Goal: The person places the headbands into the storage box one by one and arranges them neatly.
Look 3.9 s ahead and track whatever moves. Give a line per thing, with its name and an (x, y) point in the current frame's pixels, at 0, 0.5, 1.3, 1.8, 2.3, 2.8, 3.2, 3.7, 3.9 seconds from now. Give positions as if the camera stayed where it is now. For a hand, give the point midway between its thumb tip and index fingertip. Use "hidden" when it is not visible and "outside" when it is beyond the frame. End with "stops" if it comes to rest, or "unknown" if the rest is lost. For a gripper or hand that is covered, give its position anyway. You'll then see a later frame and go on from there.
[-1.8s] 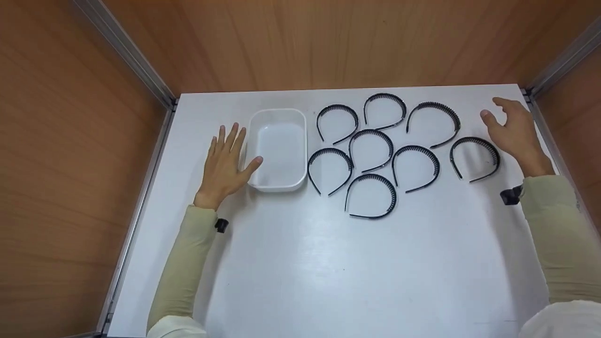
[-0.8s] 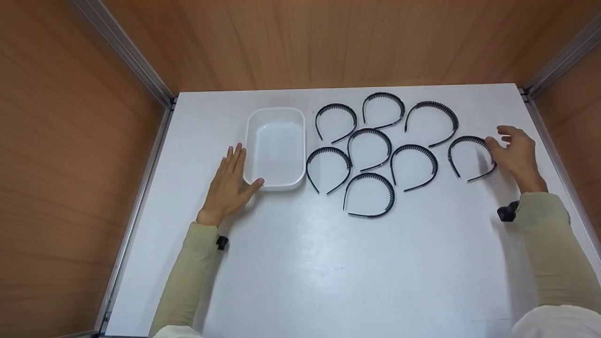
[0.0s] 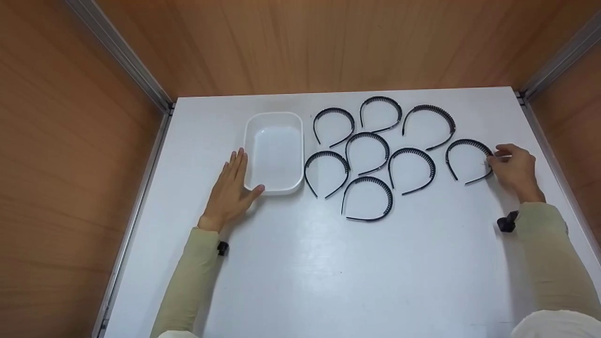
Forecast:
black toothed headband: (472, 142) (471, 143) (470, 137) (459, 127) (440, 121) (426, 116) (416, 114) (397, 110) (388, 107)
right hand: (488, 151) (487, 156) (484, 153) (473, 143) (457, 135) (444, 131) (433, 130) (416, 125) (408, 121)

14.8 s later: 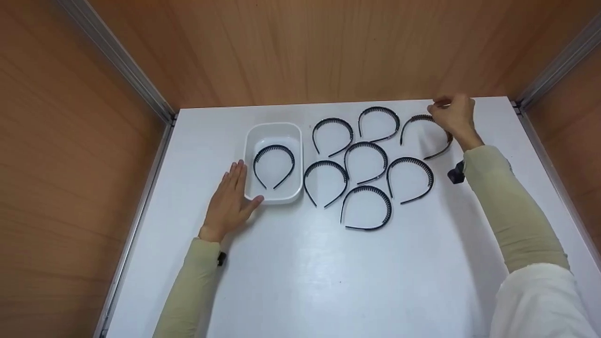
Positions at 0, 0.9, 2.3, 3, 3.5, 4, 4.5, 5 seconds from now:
black toothed headband: (427, 117) (427, 117) (430, 115) (431, 113) (432, 108) (428, 105) (425, 103) (419, 103)
right hand: (427, 104) (446, 117) (448, 136) (449, 132) (450, 127) (446, 125) (444, 123) (439, 122)

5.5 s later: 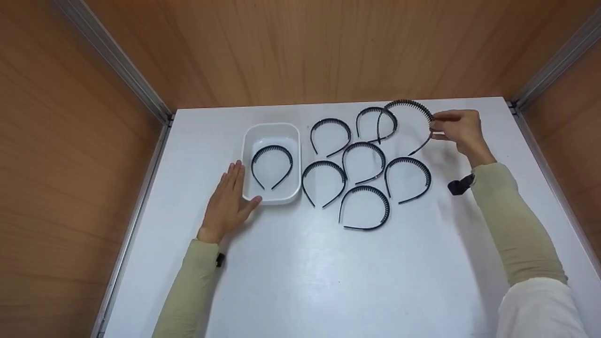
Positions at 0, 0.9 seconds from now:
black toothed headband: (408, 102) (381, 101)
right hand: (428, 121) (400, 119)

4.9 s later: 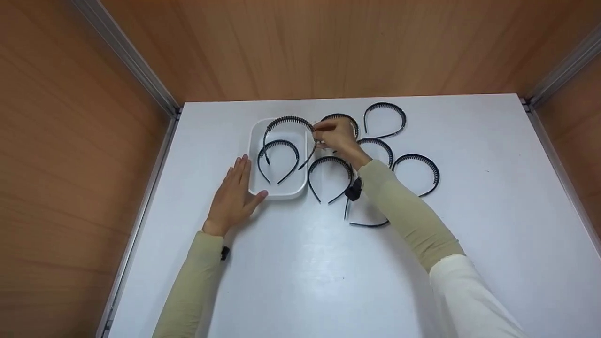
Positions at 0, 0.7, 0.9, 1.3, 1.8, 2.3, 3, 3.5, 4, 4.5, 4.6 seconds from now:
black toothed headband: (292, 119) (282, 124) (281, 125) (280, 125) (280, 128) (282, 131) (282, 132) (283, 138) stops
right hand: (307, 131) (295, 135) (294, 136) (291, 135) (289, 136) (288, 137) (290, 138) (294, 134) (297, 134) (319, 135) (323, 135)

